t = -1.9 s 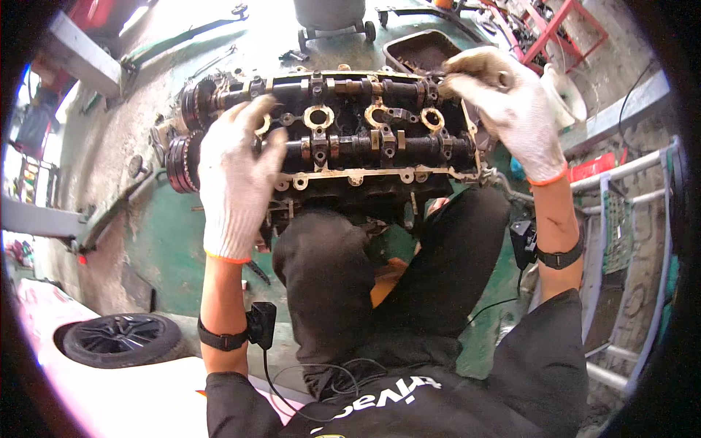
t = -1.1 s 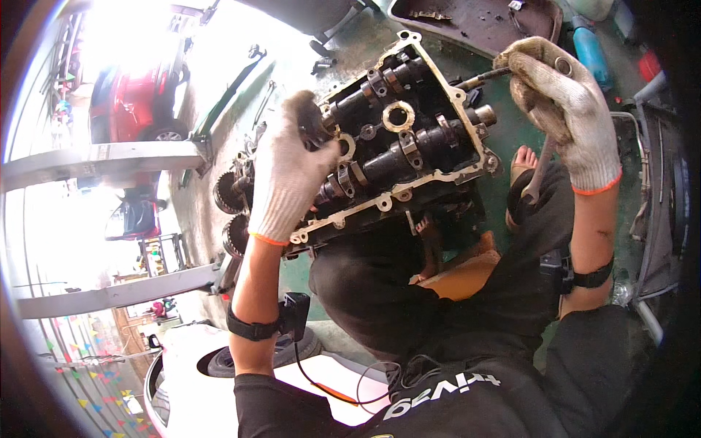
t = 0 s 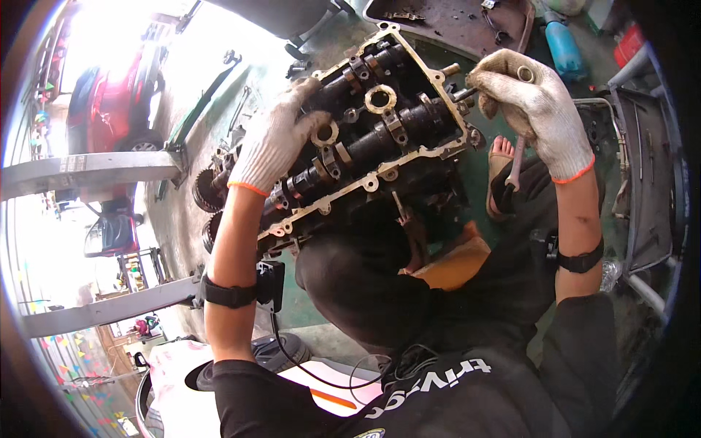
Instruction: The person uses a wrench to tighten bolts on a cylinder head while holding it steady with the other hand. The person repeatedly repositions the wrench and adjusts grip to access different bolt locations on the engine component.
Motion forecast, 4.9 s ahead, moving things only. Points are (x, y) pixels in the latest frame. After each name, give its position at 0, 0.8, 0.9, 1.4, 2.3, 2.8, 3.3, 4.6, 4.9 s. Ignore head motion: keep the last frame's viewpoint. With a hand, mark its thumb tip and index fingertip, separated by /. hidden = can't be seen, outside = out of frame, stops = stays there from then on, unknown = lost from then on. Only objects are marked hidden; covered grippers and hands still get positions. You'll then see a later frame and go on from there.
silver combination wrench: (521, 136) (489, 248) (489, 247) (491, 258) (296, 131) (304, 144) (292, 169) (301, 74) (301, 74)
cylinder head bolt: hidden hidden hidden hidden (274, 130) (276, 134) (269, 138) (291, 117) hidden
left hand: (325, 116)/(309, 80) (280, 129)/(255, 95) (281, 128)/(256, 95) (259, 129)/(255, 108) (275, 151)/(271, 112) (283, 142)/(279, 114) (277, 139)/(275, 113) (281, 148)/(275, 117) (270, 143)/(263, 114)
right hand: (486, 74)/(475, 79) (471, 222)/(472, 219) (471, 227)/(472, 220) (461, 222)/(465, 223) (303, 119)/(307, 117) (316, 140)/(322, 156) (299, 174)/(302, 191) (288, 54)/(294, 62) (267, 94)/(280, 88)

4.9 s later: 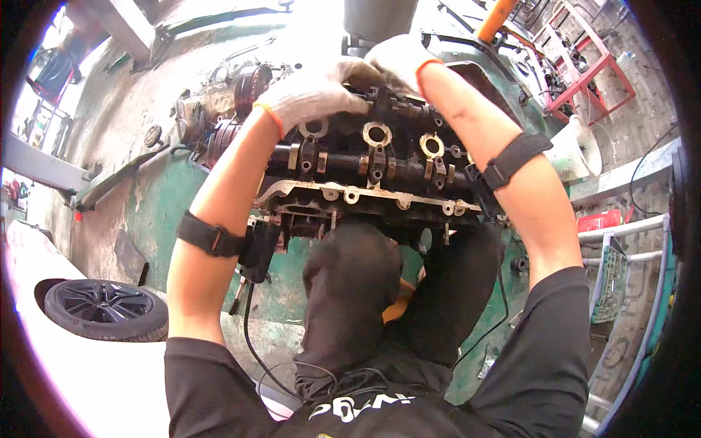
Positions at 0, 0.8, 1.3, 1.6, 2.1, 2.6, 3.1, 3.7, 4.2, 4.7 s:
silver combination wrench: (421, 84) (453, 95) (453, 155) (428, 155) (403, 145) (374, 142) (414, 137) (399, 76) (346, 74) (413, 77)
left hand: (365, 107)/(371, 80) (372, 111)/(381, 101) (366, 104)/(368, 94) (364, 82)/(358, 78) (382, 100)/(369, 90) (377, 97)/(364, 88) (375, 101)/(365, 90) (375, 104)/(368, 91) (371, 103)/(329, 75) (336, 108)/(335, 76)
right hand: (365, 66)/(374, 71) (456, 74)/(440, 67) (461, 167)/(443, 144) (433, 168)/(416, 140) (398, 121)/(383, 145) (367, 133)/(344, 141) (420, 138)/(413, 144) (405, 48)/(407, 56) (315, 38)/(326, 39) (440, 64)/(433, 72)

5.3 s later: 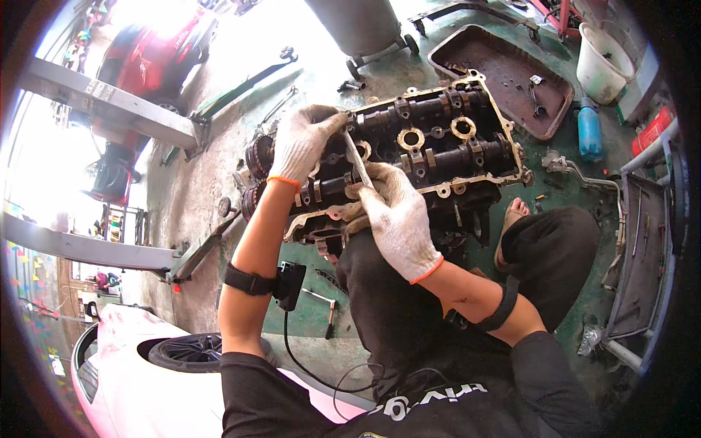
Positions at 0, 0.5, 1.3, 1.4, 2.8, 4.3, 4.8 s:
silver combination wrench: (360, 166) (355, 168) (386, 92) (382, 91) (464, 121) (491, 109) (491, 110)
cylinder head bolt: (345, 125) (351, 123) (368, 122) (367, 121) (355, 122) (349, 124) (350, 126)
left hand: (342, 118)/(337, 116) (348, 122)/(346, 126) (363, 125)/(353, 128) (363, 125)/(353, 128) (349, 132)/(344, 124) (342, 132)/(342, 118) (345, 131)/(345, 119)
right hand: (364, 189)/(363, 172) (350, 196)/(350, 182) (398, 61)/(397, 67) (385, 60)/(387, 65) (507, 107)/(493, 99) (538, 116)/(527, 109) (531, 111)/(526, 111)

